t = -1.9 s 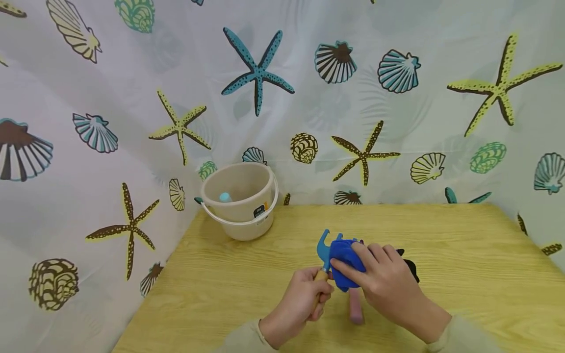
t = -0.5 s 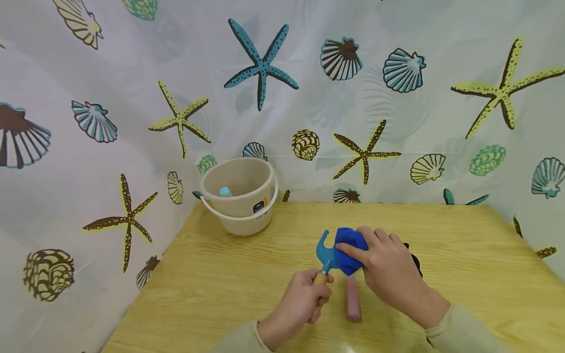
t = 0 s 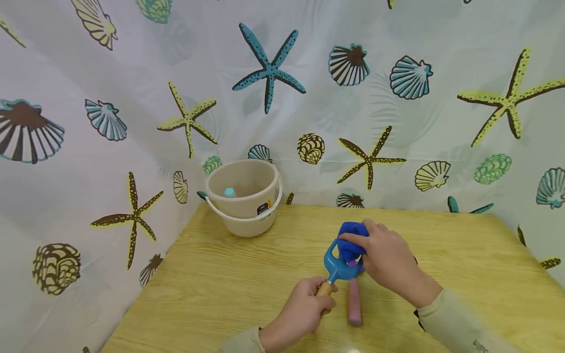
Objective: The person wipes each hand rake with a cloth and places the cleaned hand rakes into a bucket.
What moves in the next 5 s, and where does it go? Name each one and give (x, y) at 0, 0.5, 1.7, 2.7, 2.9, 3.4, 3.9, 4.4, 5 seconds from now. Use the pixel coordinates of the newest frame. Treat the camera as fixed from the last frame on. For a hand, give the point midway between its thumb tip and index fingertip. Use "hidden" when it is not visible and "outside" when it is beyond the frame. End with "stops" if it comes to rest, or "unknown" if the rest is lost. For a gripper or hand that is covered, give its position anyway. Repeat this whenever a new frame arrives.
blue hand rake with wooden handle: (332, 278) (301, 242) (256, 185) (267, 178) stops
purple hand rake with pink handle: (354, 287) (354, 287) (354, 287) (354, 287) (354, 287) (364, 270) (359, 270) (350, 272) (341, 273)
blue cloth: (353, 242) (387, 244) (399, 306) (406, 305) (401, 305) (409, 312) (409, 298) (378, 260) (355, 265)
left hand: (337, 291) (304, 249) (251, 176) (311, 216) (342, 278) (357, 299) (347, 282) (340, 284) (339, 285)
right hand: (352, 241) (375, 238) (389, 311) (396, 306) (392, 306) (400, 313) (400, 298) (376, 259) (349, 267)

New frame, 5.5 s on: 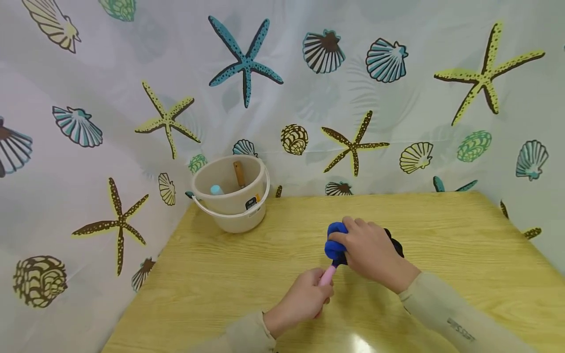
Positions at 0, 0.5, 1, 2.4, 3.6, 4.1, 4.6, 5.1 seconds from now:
blue cloth: (338, 241) (337, 249) (335, 251) (343, 247) (361, 244) (342, 250) (347, 243) (340, 243)
right hand: (335, 242) (337, 248) (333, 253) (342, 250) (360, 242) (340, 251) (346, 240) (340, 239)

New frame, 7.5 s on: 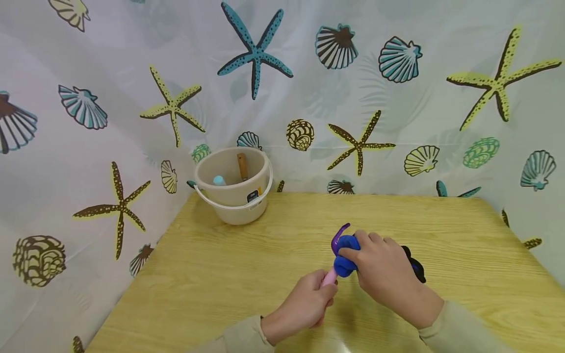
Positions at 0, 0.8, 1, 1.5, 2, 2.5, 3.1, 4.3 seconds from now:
blue cloth: (347, 255) (359, 252) (348, 250) (359, 249) (344, 243) (356, 251) (343, 248) (340, 232)
right hand: (349, 253) (358, 255) (348, 250) (355, 252) (342, 240) (354, 250) (342, 248) (339, 231)

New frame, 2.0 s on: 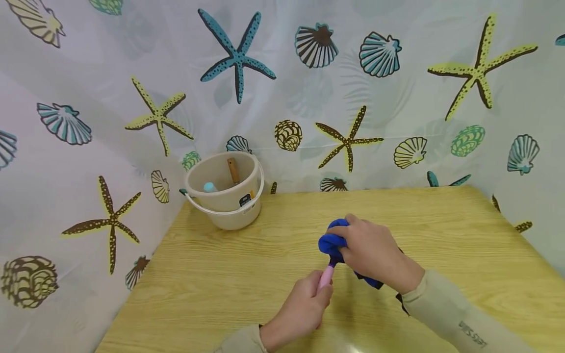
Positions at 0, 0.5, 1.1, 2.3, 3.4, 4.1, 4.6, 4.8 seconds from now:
purple hand rake with pink handle: (330, 268) (325, 262) (322, 265) (331, 266) (331, 264) (326, 258) stops
blue cloth: (335, 240) (348, 247) (335, 246) (331, 230) (344, 230) (344, 236) (351, 239) (345, 251)
right hand: (334, 238) (346, 247) (334, 245) (331, 229) (341, 232) (340, 235) (348, 241) (343, 251)

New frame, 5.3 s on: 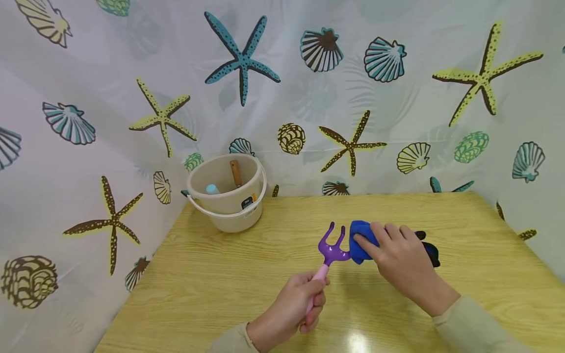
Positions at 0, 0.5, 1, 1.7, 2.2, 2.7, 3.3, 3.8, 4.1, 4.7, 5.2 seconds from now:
purple hand rake with pink handle: (326, 266) (325, 264) (326, 266) (325, 264) (320, 260) (319, 262) (317, 263) (313, 276) (320, 272) (326, 276) (324, 271)
blue cloth: (364, 241) (350, 260) (357, 257) (367, 247) (369, 237) (347, 242) (335, 246) (322, 251) (327, 241) (337, 231) (337, 237)
left hand: (328, 277) (330, 276) (330, 279) (324, 270) (320, 269) (324, 273) (323, 272) (323, 277) (324, 279) stops
right hand: (361, 242) (347, 260) (353, 259) (365, 248) (364, 238) (343, 243) (335, 245) (322, 249) (325, 239) (335, 228) (337, 235)

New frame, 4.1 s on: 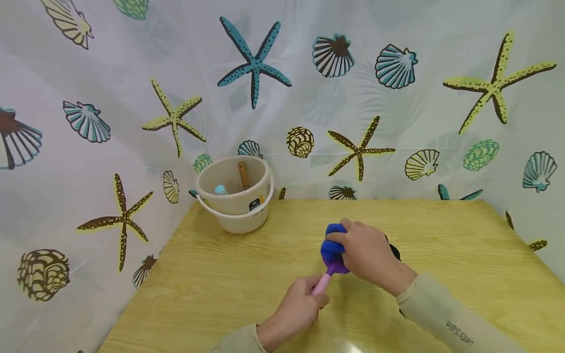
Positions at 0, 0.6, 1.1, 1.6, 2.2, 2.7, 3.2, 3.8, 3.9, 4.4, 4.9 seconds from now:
purple hand rake with pink handle: (328, 276) (334, 279) (332, 275) (336, 280) (337, 276) (335, 274) (327, 258) (326, 263) (327, 263) (328, 268) (329, 268)
blue cloth: (335, 244) (344, 235) (344, 240) (371, 244) (357, 241) (363, 247) (351, 258) (356, 246) (353, 251) (349, 252) (338, 241)
left hand: (331, 282) (334, 285) (335, 285) (337, 294) (339, 284) (339, 282) (332, 265) (331, 269) (331, 269) (333, 275) (333, 279)
right hand: (332, 242) (343, 232) (345, 239) (356, 239) (353, 241) (360, 250) (349, 258) (354, 245) (351, 248) (348, 251) (336, 241)

